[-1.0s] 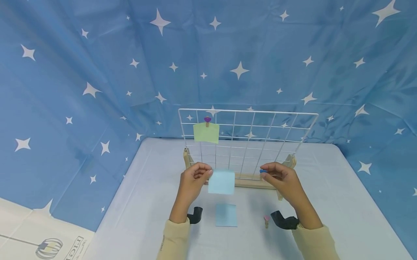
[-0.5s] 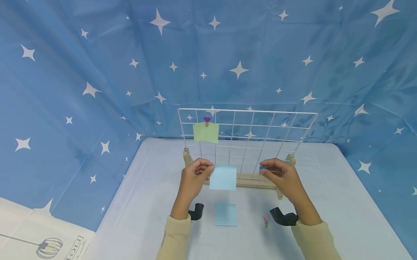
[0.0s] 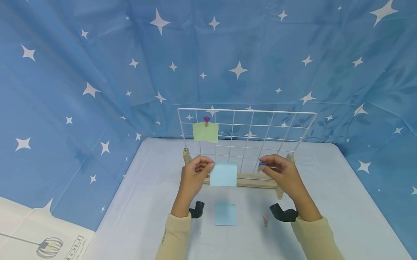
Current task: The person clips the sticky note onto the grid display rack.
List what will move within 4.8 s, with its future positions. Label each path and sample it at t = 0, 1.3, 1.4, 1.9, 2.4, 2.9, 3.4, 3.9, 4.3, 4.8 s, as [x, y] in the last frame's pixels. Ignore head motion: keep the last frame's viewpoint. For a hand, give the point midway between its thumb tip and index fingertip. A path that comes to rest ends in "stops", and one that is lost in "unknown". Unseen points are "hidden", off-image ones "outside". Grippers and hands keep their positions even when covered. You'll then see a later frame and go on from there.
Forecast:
light blue sticky note: [223, 175] [226, 168] [227, 167] [229, 163] [231, 160] [233, 158] [233, 156] [234, 153] [236, 152] [237, 148]
wooden clip with blue heart: [261, 166] [259, 160] [259, 160] [259, 157] [259, 155] [258, 151] [257, 148] [256, 144] [255, 142] [254, 139]
left hand: [217, 165] [220, 158] [220, 158] [222, 154] [224, 150] [226, 148] [227, 147] [228, 144] [230, 142] [232, 138]
right hand: [264, 165] [263, 159] [263, 159] [263, 157] [263, 154] [262, 150] [261, 147] [260, 143] [259, 140] [258, 138]

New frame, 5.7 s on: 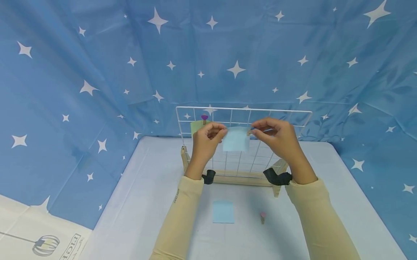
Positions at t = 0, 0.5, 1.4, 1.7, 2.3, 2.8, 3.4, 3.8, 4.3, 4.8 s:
light blue sticky note: [236, 139] [236, 137] stops
wooden clip with blue heart: [251, 130] [250, 126] [246, 121] [244, 121] [239, 120] stops
left hand: [230, 130] [230, 128] [232, 125] [232, 124] [231, 124] [232, 124] [229, 128] [229, 134] [230, 142] [230, 152]
right hand: [255, 130] [255, 125] [252, 120] [248, 119] [242, 119] [246, 118] [250, 128] [252, 136] [257, 144] [258, 151]

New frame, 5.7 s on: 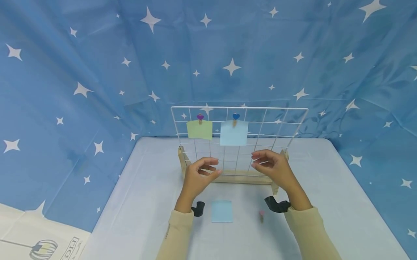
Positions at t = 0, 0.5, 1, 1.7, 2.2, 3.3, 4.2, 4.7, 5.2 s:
left hand: [223, 168] [222, 175] [220, 178] [218, 187] [218, 191] [217, 197] [217, 203] [215, 202] [214, 199]
right hand: [256, 162] [260, 169] [261, 176] [265, 187] [265, 191] [268, 205] [265, 213] stops

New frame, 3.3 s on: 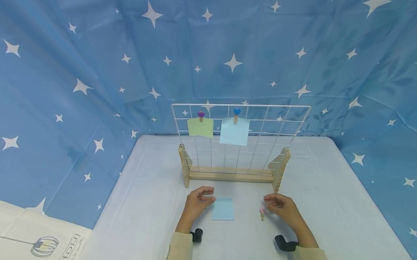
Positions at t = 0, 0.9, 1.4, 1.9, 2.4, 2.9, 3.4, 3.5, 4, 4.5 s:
light blue sticky note: [223, 209] [223, 209] [224, 209] [221, 207] [222, 206] [223, 202] [226, 201] [226, 201] [230, 199] [237, 197]
wooden clip with pink heart: [262, 213] [262, 213] [263, 211] [263, 209] [267, 203] [269, 198] [271, 197] [272, 196] [274, 193] [276, 190]
left hand: [218, 195] [217, 201] [216, 200] [215, 197] [216, 197] [217, 192] [218, 191] [219, 190] [223, 187] [230, 184]
right hand: [269, 203] [266, 211] [267, 211] [268, 209] [270, 201] [272, 194] [274, 194] [275, 193] [278, 190] [279, 187]

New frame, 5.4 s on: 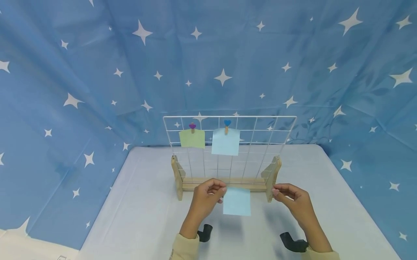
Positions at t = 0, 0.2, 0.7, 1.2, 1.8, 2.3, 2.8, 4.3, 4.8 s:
light blue sticky note: [237, 201] [239, 201] [241, 197] [243, 194] [247, 187] [250, 182] [254, 176] [259, 166] [259, 162]
wooden clip with pink heart: [274, 192] [274, 191] [275, 188] [277, 185] [280, 180] [279, 177] [279, 174] [281, 159] [281, 155]
left hand: [230, 189] [232, 187] [234, 184] [235, 181] [239, 174] [242, 169] [246, 163] [252, 153] [253, 149]
right hand: [277, 189] [277, 187] [277, 184] [280, 181] [282, 178] [283, 174] [283, 170] [284, 156] [284, 152]

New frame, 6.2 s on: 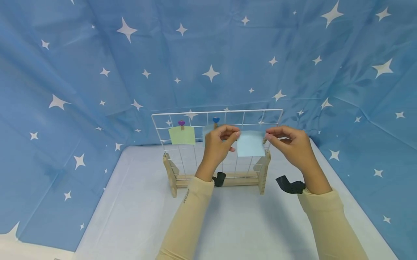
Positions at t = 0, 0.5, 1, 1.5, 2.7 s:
light blue sticky note: [251, 144] [251, 141] [251, 138] [251, 137] [249, 133]
wooden clip with pink heart: [267, 138] [266, 135] [264, 131] [261, 123] [252, 122]
right hand: [271, 135] [269, 132] [269, 128] [267, 121] [255, 120]

